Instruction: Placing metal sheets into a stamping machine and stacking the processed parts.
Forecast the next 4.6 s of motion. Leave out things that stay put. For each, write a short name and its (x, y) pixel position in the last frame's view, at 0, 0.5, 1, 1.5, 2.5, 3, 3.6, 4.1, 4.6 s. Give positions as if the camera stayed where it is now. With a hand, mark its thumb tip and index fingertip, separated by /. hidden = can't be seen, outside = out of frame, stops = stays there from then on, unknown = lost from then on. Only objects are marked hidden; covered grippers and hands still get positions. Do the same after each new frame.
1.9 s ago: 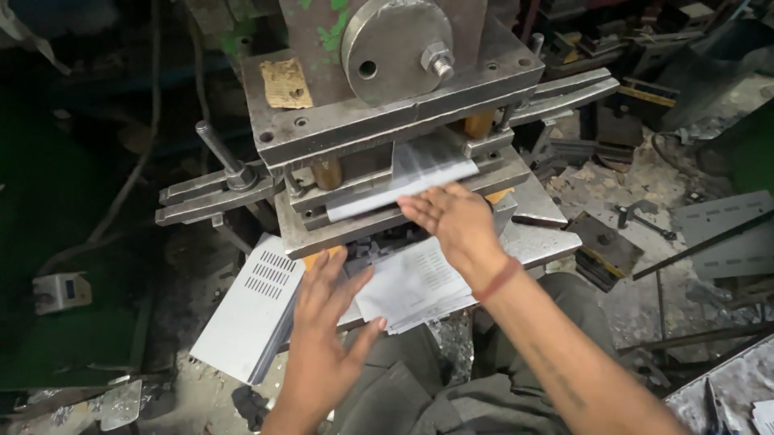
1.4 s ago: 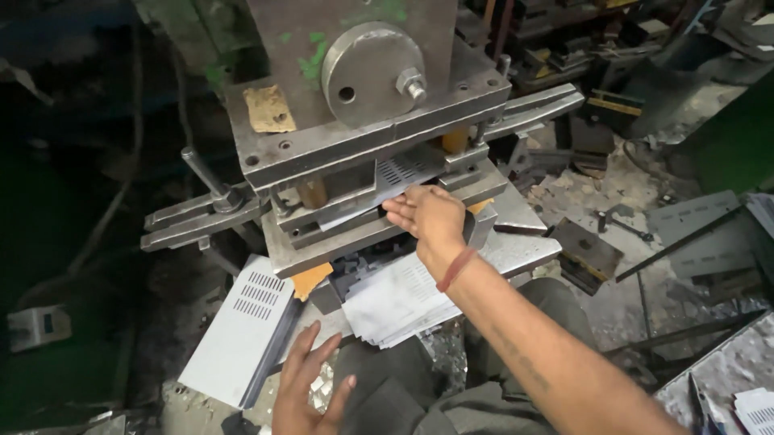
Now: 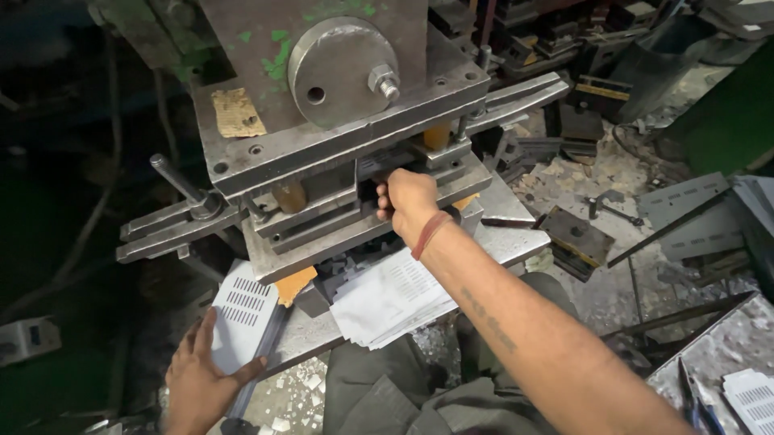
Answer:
slotted grey metal sheet: (381, 167) (377, 171) (380, 174) (405, 295) (391, 288) stops
slotted grey metal sheet: (238, 326) (238, 326) (238, 326) (226, 344) (242, 415) (379, 262) (374, 165) stops
left hand: (262, 366)/(213, 312) (261, 363)/(217, 312) (254, 372)/(207, 314) (241, 400)/(198, 338) (216, 428)/(204, 363) (216, 350)/(192, 306) (274, 353)/(215, 310) (272, 349)/(215, 307) (273, 359)/(221, 312)
right hand: (397, 183)/(385, 182) (397, 185)/(383, 182) (397, 183)/(389, 183) (439, 309)/(429, 317) (299, 433)/(294, 399) (425, 285)/(408, 283) (393, 186)/(379, 185) (398, 178)/(384, 174) (391, 186)/(377, 183)

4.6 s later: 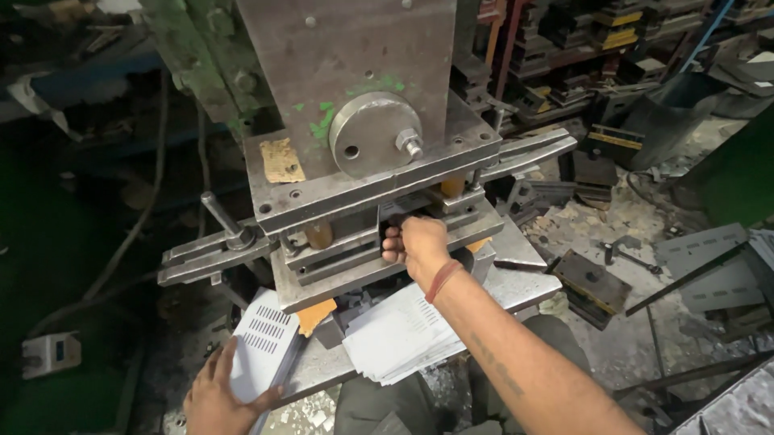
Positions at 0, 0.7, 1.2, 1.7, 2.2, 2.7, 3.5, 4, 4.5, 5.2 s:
slotted grey metal sheet: (399, 210) (394, 232) (405, 337) (405, 337) (405, 337) (405, 337) (405, 337) hidden hidden hidden
slotted grey metal sheet: (258, 350) (265, 376) (394, 346) (412, 275) (397, 210) (398, 209) (396, 211) (421, 329) (405, 336) (405, 336)
slotted grey metal sheet: hidden (245, 371) (245, 371) (245, 371) (245, 371) (245, 371) (245, 371) (258, 353) (279, 410) (403, 267)
left hand: (282, 395)/(236, 344) outside/(243, 378) (390, 428)/(372, 337) (370, 374)/(345, 316) (284, 382)/(226, 331) (286, 386)/(243, 338) (289, 399)/(227, 339) (263, 399)/(222, 337) (241, 433)/(230, 401) (280, 387)/(229, 344)
right hand: (407, 229)/(394, 226) (411, 237)/(405, 243) (459, 366)/(447, 367) (442, 283)/(430, 284) (411, 228)/(398, 226) (398, 222)/(392, 229) (412, 226)/(397, 224) (464, 344)/(455, 348) (392, 421)/(380, 398) (442, 257)/(435, 261)

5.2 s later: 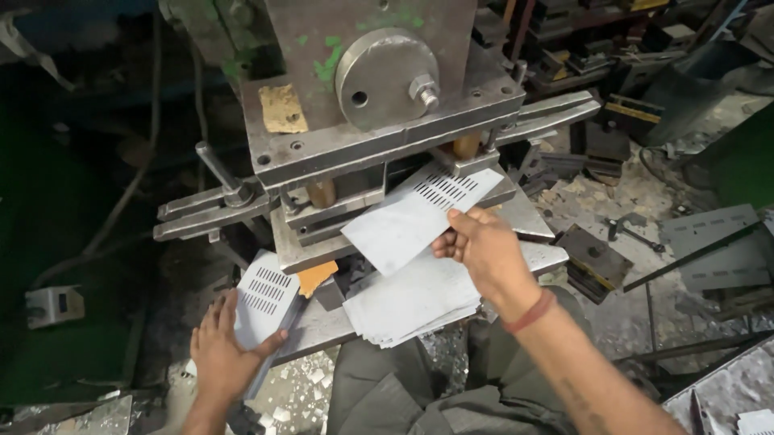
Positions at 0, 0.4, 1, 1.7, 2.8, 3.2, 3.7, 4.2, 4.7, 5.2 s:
slotted grey metal sheet: (417, 217) (412, 170) (410, 165) (408, 171) (411, 292) (411, 292) (411, 292) (411, 292) (411, 292) hidden
slotted grey metal sheet: (258, 309) (258, 309) (258, 309) (258, 309) (400, 298) (413, 201) (413, 164) (409, 165) (407, 172) (424, 286)
left hand: (283, 338)/(233, 294) (286, 334)/(237, 292) (286, 331)/(236, 290) (279, 344)/(233, 287) (404, 362)/(383, 279) (362, 345)/(334, 282) (347, 373)/(337, 328) (245, 354)/(209, 310) (255, 376)/(207, 305) (243, 431)/(207, 331)
right hand: (454, 216)/(447, 219) (423, 189)/(409, 186) (413, 189)/(400, 184) (417, 189)/(408, 186) (422, 344)/(407, 333) (439, 210)/(430, 213) (418, 183)/(407, 181) (411, 183)/(402, 188) (423, 186)/(410, 180) (465, 307)/(457, 312)

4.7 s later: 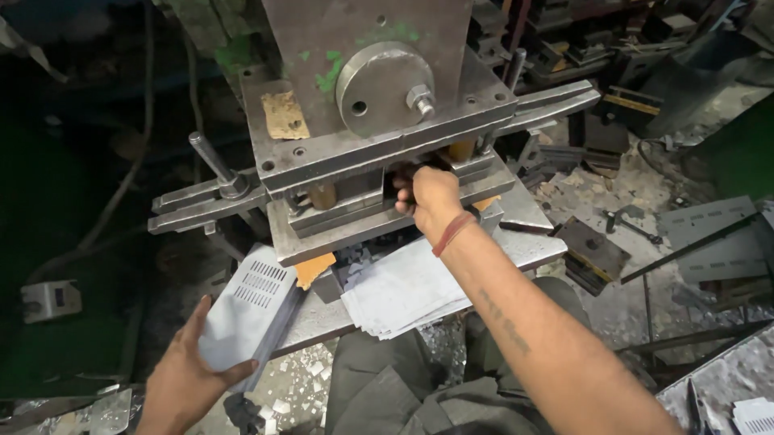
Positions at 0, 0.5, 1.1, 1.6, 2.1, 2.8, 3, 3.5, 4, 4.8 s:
slotted grey metal sheet: (403, 167) (420, 283) (421, 301) (421, 301) (421, 301) (421, 301) (421, 301) (421, 301) (421, 301) hidden
slotted grey metal sheet: (246, 311) (237, 332) (416, 255) (406, 161) (402, 158) (402, 160) (402, 160) (403, 165) (402, 190) (405, 290)
slotted grey metal sheet: hidden hidden (254, 309) (254, 309) (254, 309) (254, 309) (254, 309) (254, 309) (250, 313) (387, 305)
left hand: (252, 372)/(202, 302) (241, 428)/(202, 328) (400, 341)/(346, 257) (276, 350)/(214, 299) (272, 346)/(224, 297) (276, 347)/(224, 301) (276, 347)/(222, 302) (274, 344)/(223, 299) (258, 365)/(207, 299) (388, 379)/(351, 290)
right hand: (419, 180)/(406, 174) (462, 301)/(454, 305) (453, 271)/(441, 274) (418, 180)/(405, 178) (417, 179)/(408, 175) (414, 178)/(399, 180) (413, 180)/(398, 180) (410, 180)/(399, 180) (426, 188)/(420, 194) (411, 339)/(396, 336)

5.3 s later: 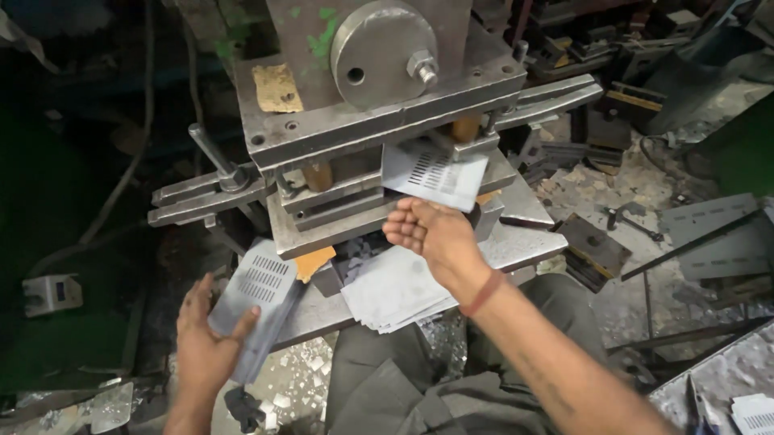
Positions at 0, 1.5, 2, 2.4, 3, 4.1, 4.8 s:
slotted grey metal sheet: (429, 175) (409, 155) (403, 153) (404, 157) (399, 210) (407, 284) (407, 284)
slotted grey metal sheet: (252, 298) (252, 298) (252, 298) (252, 298) (219, 321) (411, 179) (405, 152)
left hand: (255, 315)/(209, 279) (265, 318)/(217, 295) (266, 315)/(216, 294) (284, 350)/(217, 295) (229, 378)/(174, 317) (285, 337)/(225, 283) (285, 331)/(234, 288)
right hand: (417, 202)/(397, 207) (422, 168)/(412, 159) (418, 173)/(408, 165) (417, 174)/(406, 164) (439, 219)/(426, 218) (430, 180)/(418, 187) (416, 175)/(405, 171)

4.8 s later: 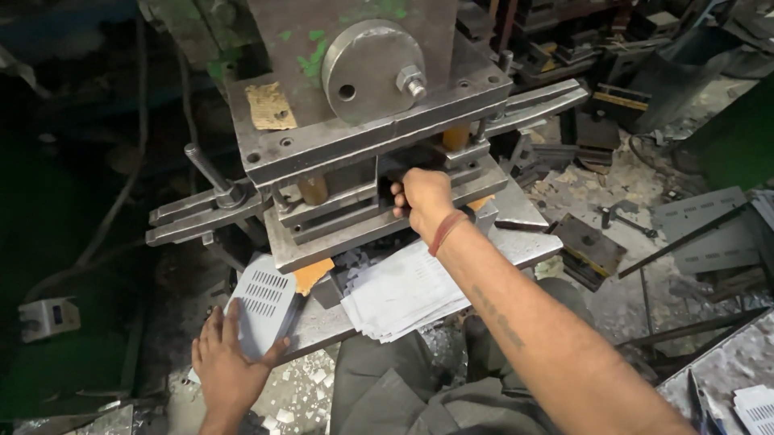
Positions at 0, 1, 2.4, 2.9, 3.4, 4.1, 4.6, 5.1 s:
slotted grey metal sheet: (399, 163) (398, 213) (402, 292) (402, 292) (402, 292) hidden hidden hidden
slotted grey metal sheet: (258, 309) (201, 342) (396, 164) (400, 163) (401, 172) (413, 278) (412, 285) (412, 291)
slotted grey metal sheet: hidden (256, 317) (256, 317) (256, 317) (246, 321) (262, 331) (401, 287) (406, 175)
left hand: (287, 344)/(235, 303) (221, 409)/(159, 340) (280, 349)/(229, 310) (278, 353)/(236, 305) (260, 367)/(215, 313) (285, 400)/(240, 328) (412, 380)/(349, 265) (290, 350)/(233, 305)
right hand: (411, 184)/(399, 181) (435, 223)/(425, 230) (411, 183)/(397, 180) (405, 188)/(391, 184) (410, 188)/(396, 186) (454, 294)/(447, 301) (434, 308)/(421, 305) (417, 187)/(411, 192)

